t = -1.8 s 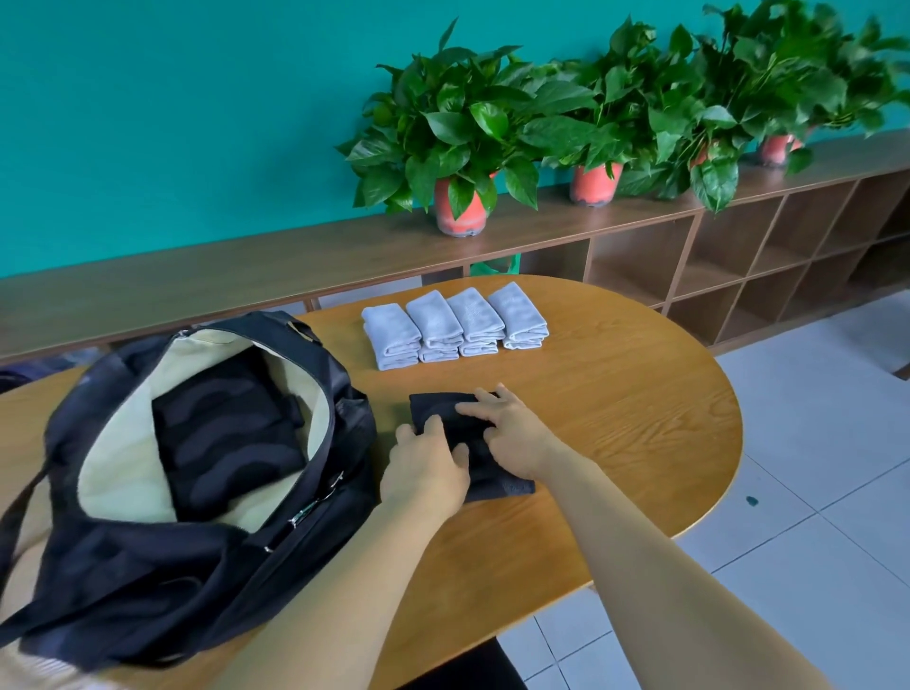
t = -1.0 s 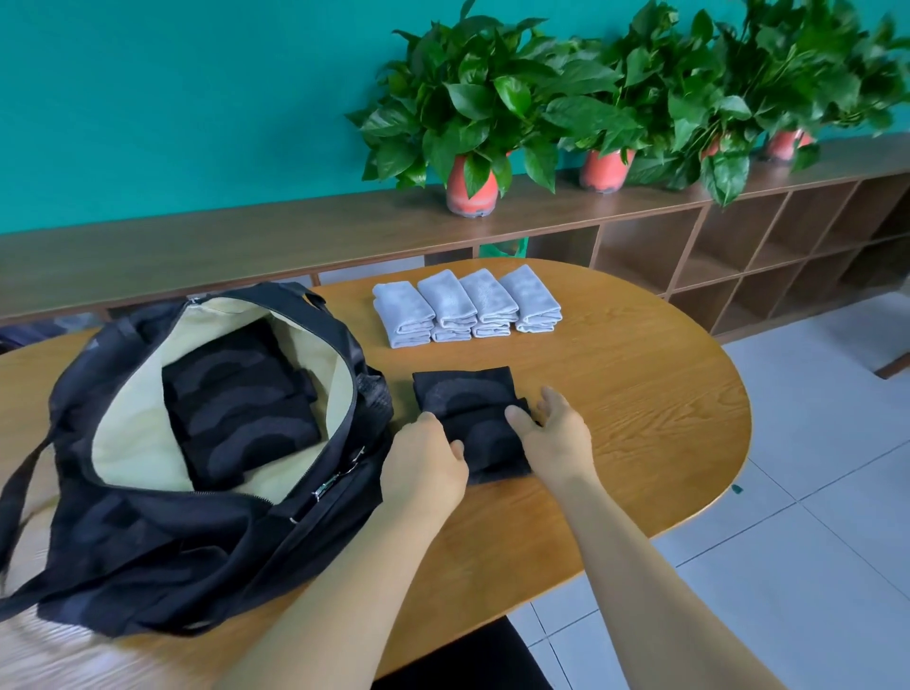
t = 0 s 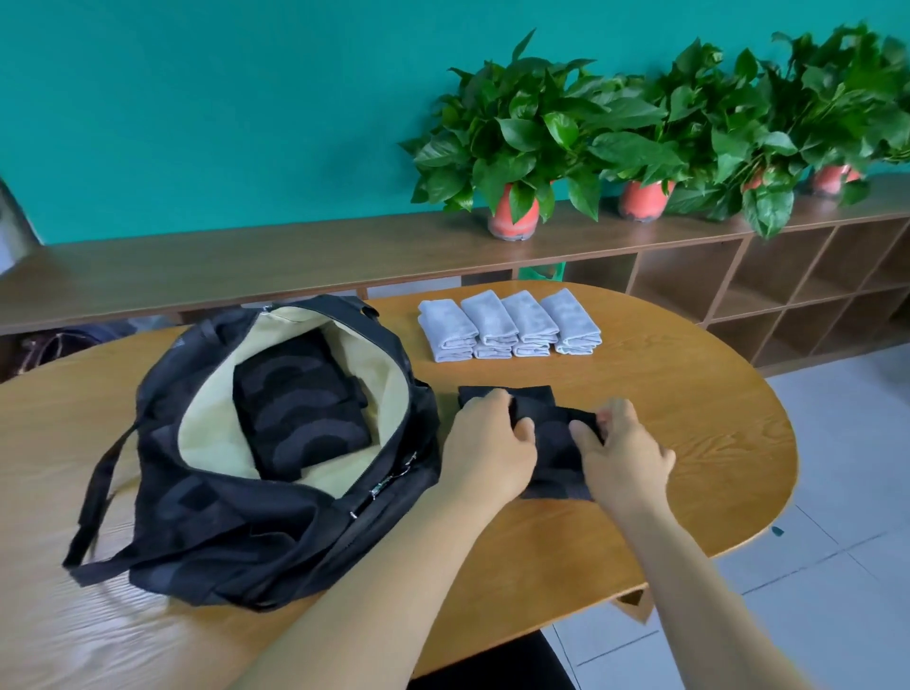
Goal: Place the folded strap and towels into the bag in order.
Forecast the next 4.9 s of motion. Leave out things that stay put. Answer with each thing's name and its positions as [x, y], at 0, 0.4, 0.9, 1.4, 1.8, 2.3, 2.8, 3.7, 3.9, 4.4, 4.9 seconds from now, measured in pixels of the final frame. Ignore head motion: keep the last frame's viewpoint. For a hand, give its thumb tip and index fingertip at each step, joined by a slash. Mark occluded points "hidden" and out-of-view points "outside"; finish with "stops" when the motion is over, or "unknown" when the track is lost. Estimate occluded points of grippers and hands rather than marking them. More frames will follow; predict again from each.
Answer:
folded black strap: [555, 438] [351, 394] [327, 456] [322, 476] [328, 479] [318, 479] [335, 471] [309, 462] [309, 462] hidden hidden
folded black strap: [557, 485] [557, 485] [557, 485] [557, 485] [557, 485] [557, 485] [557, 485] [539, 469] [541, 474] [471, 406] [296, 463]
left hand: [522, 410]/[510, 425] [304, 382]/[300, 352] [281, 458]/[284, 454] [294, 510]/[295, 472] [310, 532]/[312, 515] [312, 504]/[312, 486] [321, 498]/[307, 493] [503, 452]/[501, 443] [507, 466]/[492, 448] [425, 403]/[414, 402] [268, 454]/[267, 441]
right hand: [578, 417]/[594, 418] [387, 358]/[403, 355] [346, 432]/[353, 418] [332, 437]/[349, 422] [326, 474]/[343, 469] [320, 465]/[331, 472] [344, 463]/[380, 486] [564, 452]/[579, 468] [568, 461]/[586, 476] [499, 380]/[515, 349] [349, 445]/[342, 433]

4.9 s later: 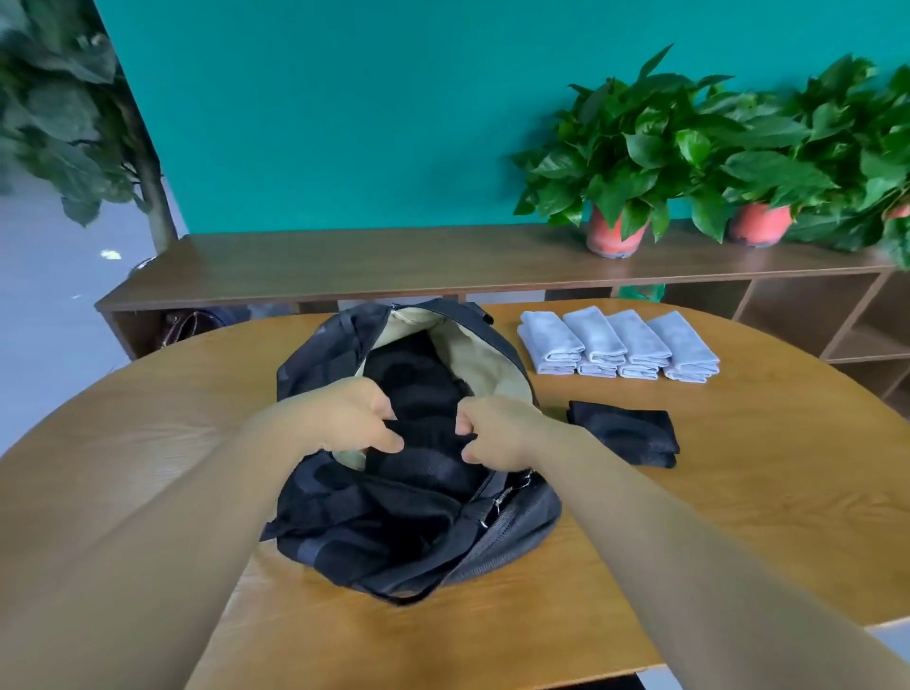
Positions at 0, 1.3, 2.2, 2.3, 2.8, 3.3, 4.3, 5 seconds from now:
folded black strap: [424, 455] [462, 486] [468, 501] [469, 500] [461, 491] [456, 497] hidden hidden
folded black strap: [626, 430] [626, 430] [626, 430] [626, 430] [626, 430] [626, 430] [621, 432] [640, 414]
left hand: [401, 443]/[395, 430] [451, 499]/[415, 517] [443, 525]/[467, 480] [443, 517]/[463, 477] [442, 490]/[456, 467] [427, 491]/[441, 475] [590, 414]/[574, 417] [605, 395]/[603, 395]
right hand: [473, 445]/[464, 433] [496, 477]/[515, 479] [488, 501]/[496, 477] [488, 502]/[500, 476] [503, 466]/[509, 473] [484, 465]/[510, 485] [648, 420]/[664, 429] [671, 411]/[684, 414]

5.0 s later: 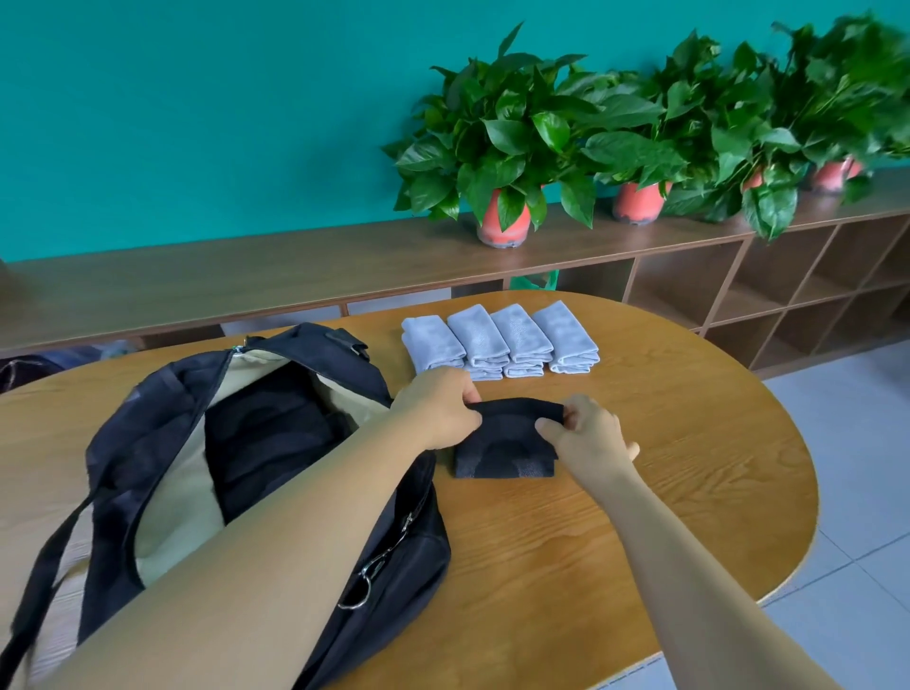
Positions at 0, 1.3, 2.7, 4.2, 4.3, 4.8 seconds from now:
black duffel bag: [249, 484] [249, 484] [292, 524] [325, 522] stops
folded black strap: [509, 427] [296, 532] [289, 552] stops
folded black strap: [505, 465] [505, 465] [505, 465] [507, 412] [460, 411] [270, 475]
left hand: [473, 411]/[474, 409] [258, 527]/[242, 532] [291, 431]/[310, 438] [469, 387]/[465, 383] [419, 396]/[410, 387] [223, 455]/[213, 451]
right hand: [543, 416]/[556, 418] [335, 481]/[356, 464] [418, 452]/[399, 453] [551, 382]/[567, 401] [505, 373]/[521, 389] [334, 414]/[345, 424]

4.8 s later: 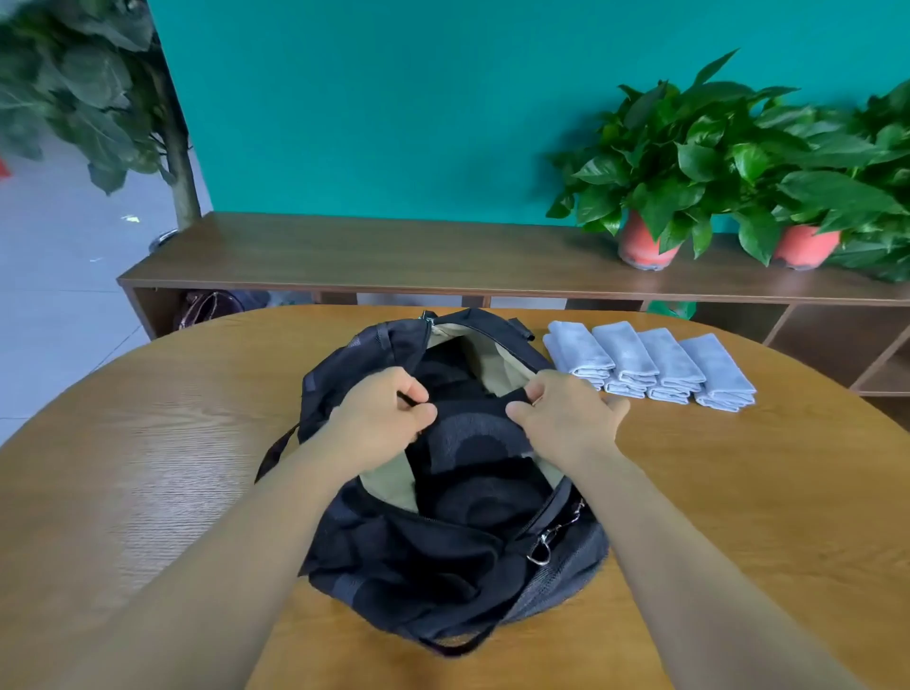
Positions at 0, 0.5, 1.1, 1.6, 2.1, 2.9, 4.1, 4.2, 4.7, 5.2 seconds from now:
black duffel bag: [452, 491] [452, 491] [452, 491] [452, 481] [447, 466] [432, 450] [450, 459] stops
folded black strap: [472, 432] [467, 462] [461, 472] [473, 464] hidden hidden hidden hidden hidden hidden
folded light blue towel: [580, 349] [580, 349] [580, 349] [580, 349] [580, 349] [580, 349] [580, 349] [580, 349] [585, 359] [608, 401]
folded light blue towel: [583, 381] [583, 381] [583, 381] [583, 381] [583, 381] [583, 381] [583, 381] [583, 381] [582, 382] [610, 425]
stack of folded light blue towels: [626, 357] [626, 357] [626, 357] [626, 357] [626, 357] [626, 357] [626, 357] [626, 357] [622, 348] [638, 374]
left hand: [435, 406]/[430, 401] [426, 431]/[434, 431] [465, 473]/[442, 429] [423, 431]/[411, 408] [358, 379]/[380, 326] [398, 377]/[394, 377] [622, 320]/[632, 310] [617, 321]/[624, 307] [592, 347]/[610, 335] [608, 376]/[615, 351]
right hand: [522, 394]/[532, 405] [501, 424]/[516, 423] [478, 461]/[468, 433] [525, 391]/[521, 383] [584, 381]/[572, 382] [427, 473]/[430, 433] [664, 371]/[676, 352] [658, 357]/[672, 338] [608, 356]/[619, 361] [635, 394]/[632, 374]

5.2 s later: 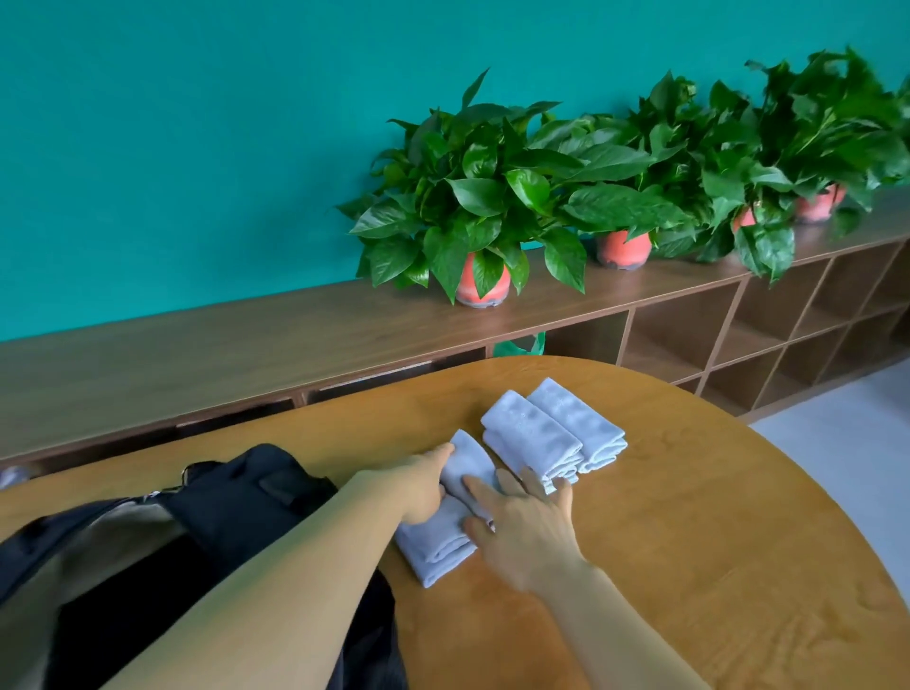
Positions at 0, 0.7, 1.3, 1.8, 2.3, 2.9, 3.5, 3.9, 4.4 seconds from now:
folded light blue towel: [434, 532] [537, 609] [589, 675] [581, 689] outside outside outside outside outside
folded light blue towel: [444, 566] [541, 673] outside hidden hidden outside stops
stack of folded light blue towels: [471, 471] [513, 533] [549, 586] [558, 597] stops
left hand: [440, 480]/[449, 437] [473, 608]/[469, 509] [510, 634]/[492, 600] [525, 687]/[518, 632] outside outside [64, 681]/outside outside outside
right hand: [468, 506]/[465, 471] [587, 565]/[515, 534] [641, 614]/[568, 602] [629, 650]/[640, 614] [625, 665]/[640, 666] outside [245, 642]/[270, 627] [243, 664]/[234, 620] outside

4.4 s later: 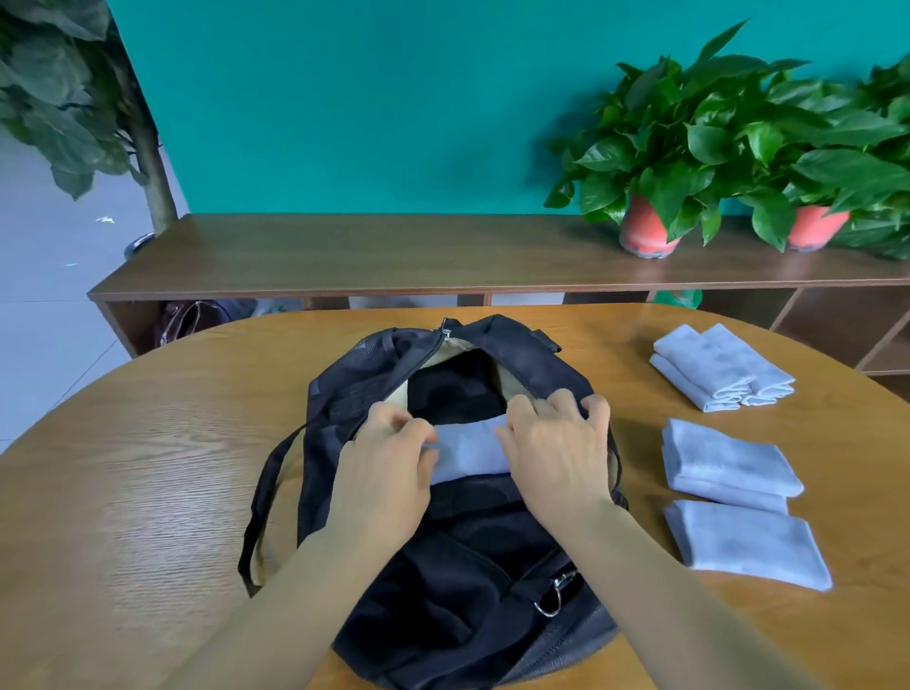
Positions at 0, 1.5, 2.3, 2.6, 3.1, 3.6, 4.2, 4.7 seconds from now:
folded light blue towel: [748, 542] [735, 537] [711, 546] [781, 542] [524, 444] [459, 413] [462, 427] [453, 426]
left hand: [423, 449]/[433, 435] [727, 513]/[736, 508] [691, 524]/[664, 519] [755, 506]/[741, 511] [483, 411]/[472, 399] [414, 396]/[426, 376] [420, 415]/[423, 408] [415, 448]/[434, 420]
right hand: [524, 461]/[530, 445] [833, 532]/[809, 523] [783, 538]/[796, 548] [862, 537]/[896, 576] [587, 423]/[618, 414] [511, 404]/[510, 372] [491, 440]/[517, 407] [472, 438]/[471, 423]

